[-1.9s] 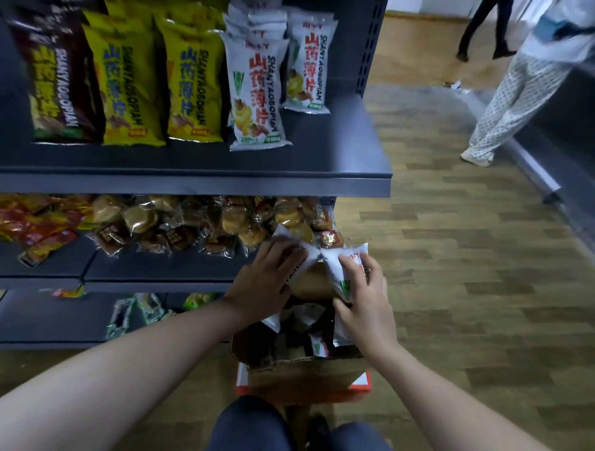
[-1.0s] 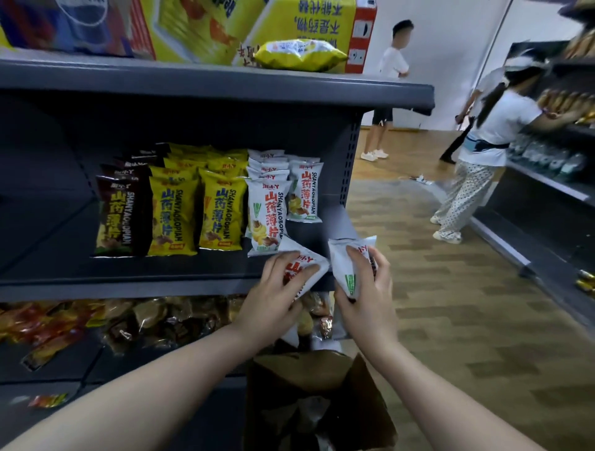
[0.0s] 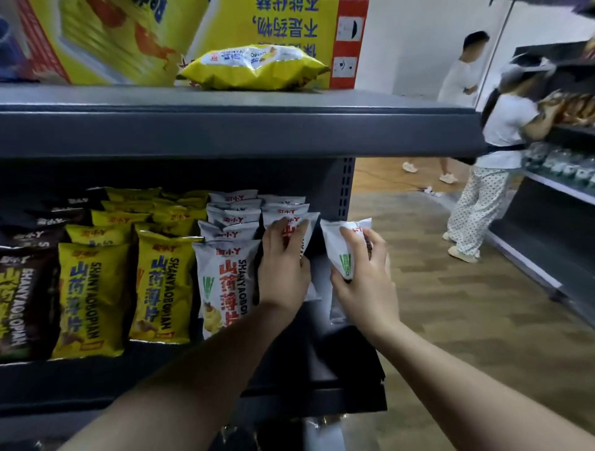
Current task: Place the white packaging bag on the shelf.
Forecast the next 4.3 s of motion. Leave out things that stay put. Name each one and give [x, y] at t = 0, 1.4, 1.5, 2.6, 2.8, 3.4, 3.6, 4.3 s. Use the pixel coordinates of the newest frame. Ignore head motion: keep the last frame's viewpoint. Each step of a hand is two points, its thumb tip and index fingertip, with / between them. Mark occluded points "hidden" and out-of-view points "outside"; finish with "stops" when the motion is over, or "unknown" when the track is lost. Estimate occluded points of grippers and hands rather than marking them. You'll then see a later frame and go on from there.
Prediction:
white yam chip bag: [293, 249] [292, 225] [292, 224] [287, 219] stops
white yam chip bag: [347, 260] [301, 254] [298, 254] [293, 259] [290, 260] [285, 266] [285, 266] [280, 267]
white yam chip bag: [227, 288] [227, 288] [227, 288] [227, 288] [227, 288] [226, 285] [224, 284] [213, 279]
left hand: [297, 261]/[304, 221] [280, 240]/[277, 235] [277, 240]/[273, 239] [298, 257]/[268, 240] [285, 282]/[289, 249] [258, 323]/[235, 264] [255, 323]/[234, 263] [239, 338]/[252, 310]
right hand: [335, 268]/[342, 229] [277, 250]/[296, 220] [301, 247]/[317, 222] [281, 276]/[290, 248] [290, 267]/[287, 256] [269, 301]/[292, 253] [269, 301]/[295, 259] [289, 300]/[302, 296]

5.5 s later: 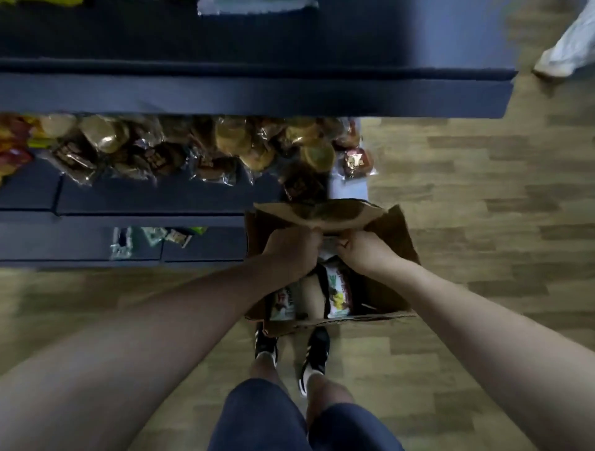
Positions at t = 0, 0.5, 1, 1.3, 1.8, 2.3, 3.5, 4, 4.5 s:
white yam chip bag: [283, 302] [283, 302] [303, 294] [303, 291] [305, 298] [310, 297] [316, 237] [369, 196] outside
white yam chip bag: [337, 290] [337, 290] [337, 295] [335, 293] [347, 291] [358, 293] [409, 256] [516, 234] outside
right hand: [338, 243]/[342, 253] [332, 277]/[332, 272] [318, 293]/[325, 267] [329, 284]/[326, 265] [319, 288]/[326, 290] [320, 283]/[326, 280] [370, 254]/[379, 196] [408, 233]/[439, 155] [473, 101]/outside

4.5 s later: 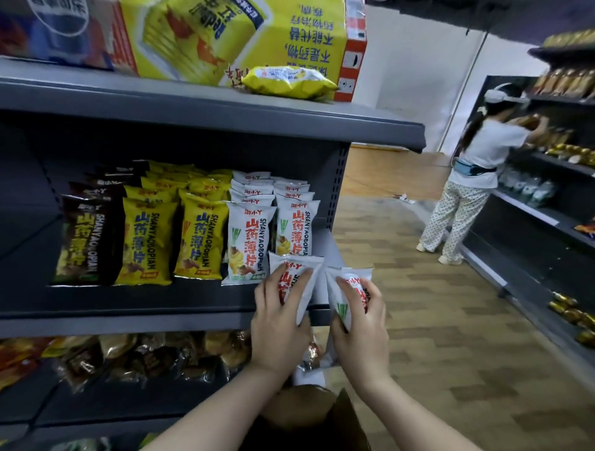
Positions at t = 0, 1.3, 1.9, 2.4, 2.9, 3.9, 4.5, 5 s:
white yam chip bag: [294, 293] [296, 237] [292, 248] stops
white yam chip bag: [348, 305] [338, 231] [349, 228] [350, 219] [345, 221] [323, 202] [323, 207] [323, 207]
left hand: [301, 320]/[311, 271] [311, 237]/[303, 217] [329, 234]/[327, 214] [350, 219]/[338, 213] [334, 216]/[333, 215] [330, 218]/[319, 212] [323, 227]/[333, 220] [288, 264]/[280, 235]
right hand: [335, 319]/[338, 281] [330, 242]/[332, 213] [338, 240]/[344, 210] [343, 232]/[360, 202] [336, 239]/[339, 237] [322, 221]/[326, 224] [324, 231]/[319, 237] [293, 265]/[295, 256]

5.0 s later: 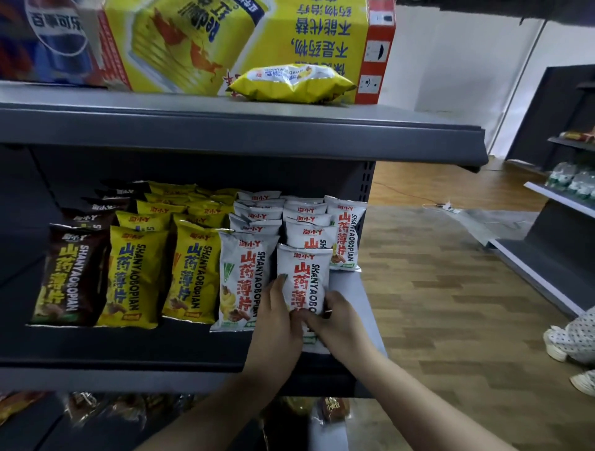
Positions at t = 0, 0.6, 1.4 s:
white yam chip bag: [303, 290] [306, 273] [301, 280]
left hand: [294, 310]/[285, 272] [297, 295]/[290, 246] [264, 302]/[243, 254]
right hand: [301, 310]/[305, 298] [308, 300]/[312, 283] [294, 320]/[305, 298]

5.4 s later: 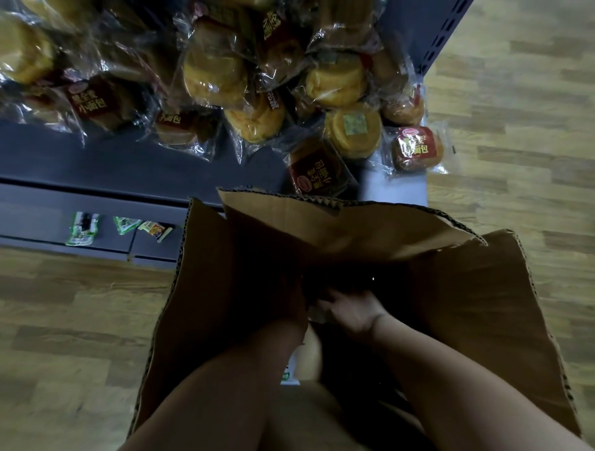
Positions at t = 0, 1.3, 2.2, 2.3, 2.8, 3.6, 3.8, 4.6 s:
white yam chip bag: [293, 358] [359, 306] hidden hidden hidden hidden hidden hidden
white yam chip bag: [325, 312] [560, 375] hidden hidden hidden hidden hidden hidden
left hand: [298, 290]/[291, 267] [349, 351]/[461, 285] unknown
right hand: [325, 301]/[312, 290] [514, 354]/[576, 250] unknown

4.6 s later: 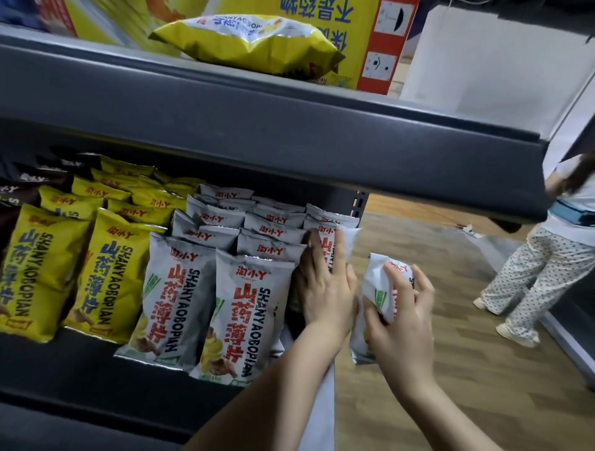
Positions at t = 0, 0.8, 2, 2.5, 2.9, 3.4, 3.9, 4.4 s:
white yam chip bag: [244, 318] [244, 318] [244, 318] [244, 318] [244, 318] [240, 316] [243, 308] [214, 327]
white yam chip bag: [327, 260] [328, 235] stops
white yam chip bag: [383, 303] [335, 280] [325, 278] [324, 281] [323, 284] [322, 288] [320, 289] [297, 303]
left hand: [348, 270]/[335, 240] [323, 274]/[314, 263] [315, 266]/[318, 269] unknown
right hand: [365, 302]/[384, 266] [320, 278]/[363, 255] [311, 272]/[342, 263] unknown

